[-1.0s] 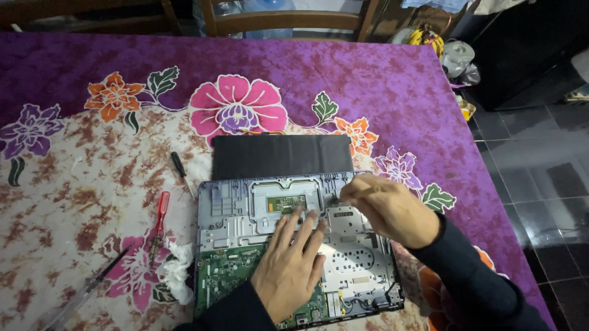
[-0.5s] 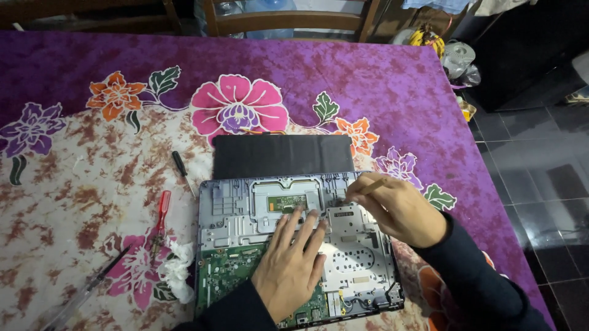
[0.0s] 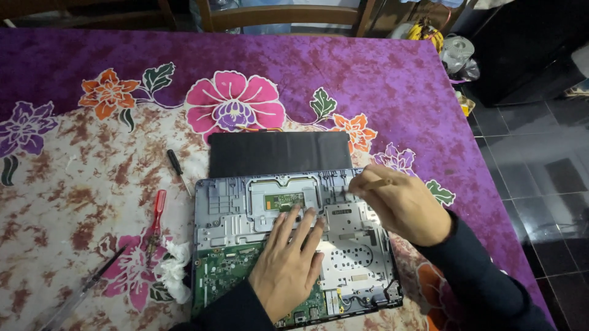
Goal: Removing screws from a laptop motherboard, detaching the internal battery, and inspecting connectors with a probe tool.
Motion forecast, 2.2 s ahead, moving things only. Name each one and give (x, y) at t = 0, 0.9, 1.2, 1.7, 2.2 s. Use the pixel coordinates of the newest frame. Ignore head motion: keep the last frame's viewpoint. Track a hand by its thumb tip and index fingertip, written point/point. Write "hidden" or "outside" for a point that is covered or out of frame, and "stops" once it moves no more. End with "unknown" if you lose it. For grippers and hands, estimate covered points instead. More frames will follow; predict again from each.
small wooden-handled brush: (366, 187) (379, 184) (378, 183) (387, 181) (366, 194)
right hand: (360, 187)/(357, 195) (376, 189)/(368, 193) (376, 186)/(377, 191) (376, 190)/(372, 191) (363, 196)/(355, 201)

